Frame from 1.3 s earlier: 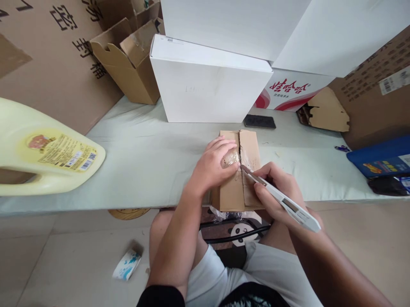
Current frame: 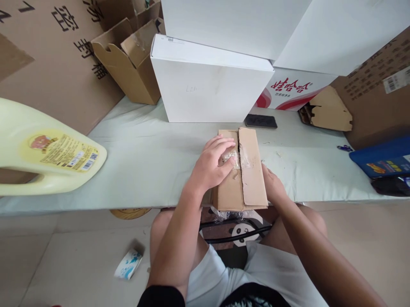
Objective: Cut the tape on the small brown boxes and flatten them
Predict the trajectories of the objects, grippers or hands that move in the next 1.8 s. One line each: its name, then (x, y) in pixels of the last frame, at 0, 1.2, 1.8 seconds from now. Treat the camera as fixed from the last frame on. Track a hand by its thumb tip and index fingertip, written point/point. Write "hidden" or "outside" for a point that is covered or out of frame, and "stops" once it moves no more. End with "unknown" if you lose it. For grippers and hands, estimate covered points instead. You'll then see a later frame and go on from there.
small brown cardboard box: (241, 170) (231, 163) (228, 149)
left hand: (233, 157)/(237, 147) (229, 148)/(216, 126) (215, 136)/(198, 124)
right hand: (254, 176)/(252, 166) (242, 215)/(254, 163) (229, 189)/(271, 164)

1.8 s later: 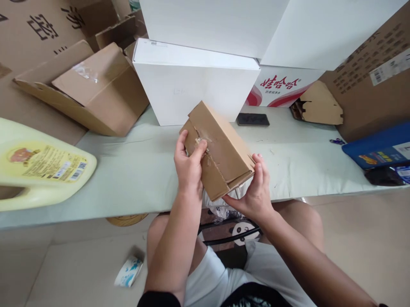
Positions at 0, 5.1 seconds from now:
small brown cardboard box: (217, 151) (231, 179)
right hand: (221, 191)/(258, 164) (291, 184)/(265, 169)

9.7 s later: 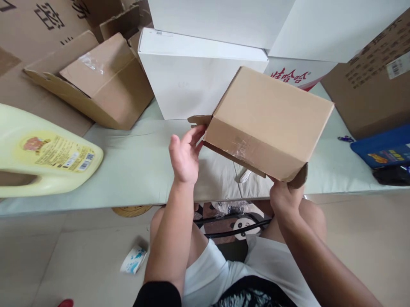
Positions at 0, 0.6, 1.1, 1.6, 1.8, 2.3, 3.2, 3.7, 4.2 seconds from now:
small brown cardboard box: (264, 126) (246, 132) (222, 126) (221, 151) (220, 153) (224, 169) (223, 166) (221, 158) (221, 154)
left hand: (174, 131)/(207, 132) (212, 136)/(208, 136) (170, 132)/(174, 129) (172, 147)/(176, 141) (170, 150)/(175, 141) (163, 151)/(169, 147) (166, 153)/(164, 147) (161, 149)/(161, 140) (158, 147)/(162, 135)
right hand: (274, 171)/(276, 164) (263, 169)/(261, 168) (274, 179)/(266, 170) (264, 182)/(266, 155) (264, 188)/(270, 151) (282, 200)/(250, 167) (273, 184)/(264, 168) (259, 176)/(254, 171) (258, 172)/(259, 174)

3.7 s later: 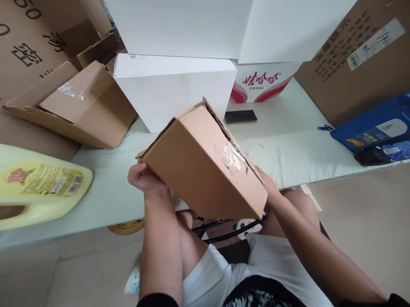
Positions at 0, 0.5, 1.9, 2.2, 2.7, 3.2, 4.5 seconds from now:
small brown cardboard box: (205, 164) (204, 160) (222, 173) (218, 171) (220, 173) (217, 174) (221, 176)
white utility knife: hidden hidden (344, 193) (352, 170) (318, 184) (307, 196) (317, 199)
left hand: (145, 164)/(144, 155) (140, 162)/(144, 150) (173, 208)/(159, 143) (170, 211)/(152, 147) (184, 211)/(173, 148) (184, 212)/(176, 148) (185, 216)/(178, 148)
right hand: (247, 175)/(242, 171) (246, 172)/(247, 173) (300, 174)/(302, 180) outside/(362, 165) (288, 174)/(274, 169) (254, 180)/(253, 184) (263, 184)/(264, 191)

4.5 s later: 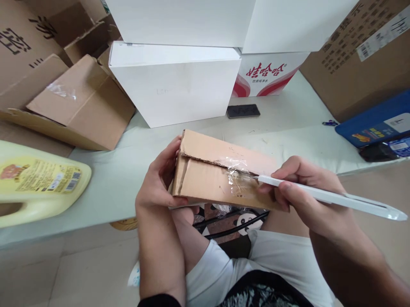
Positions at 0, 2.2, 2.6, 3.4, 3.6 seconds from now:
small brown cardboard box: (224, 172) (224, 164) (224, 166) (232, 131) (225, 135)
left hand: (187, 213)/(179, 143) (183, 201)/(171, 138) (182, 204)/(172, 140) (190, 151)/(192, 151) (177, 153)/(182, 154)

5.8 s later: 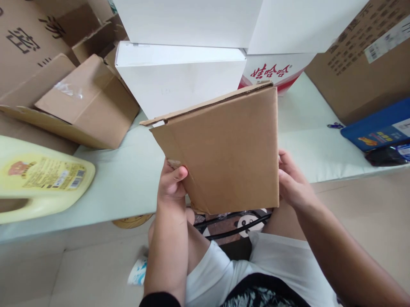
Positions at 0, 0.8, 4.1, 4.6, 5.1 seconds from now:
small brown cardboard box: (221, 152) (221, 156) (212, 188) (234, 190) (241, 183)
left hand: (187, 165)/(188, 138) (170, 166)/(183, 149) unknown
right hand: (271, 167)/(264, 152) (275, 162)/(269, 155) (269, 168)/(263, 161) unknown

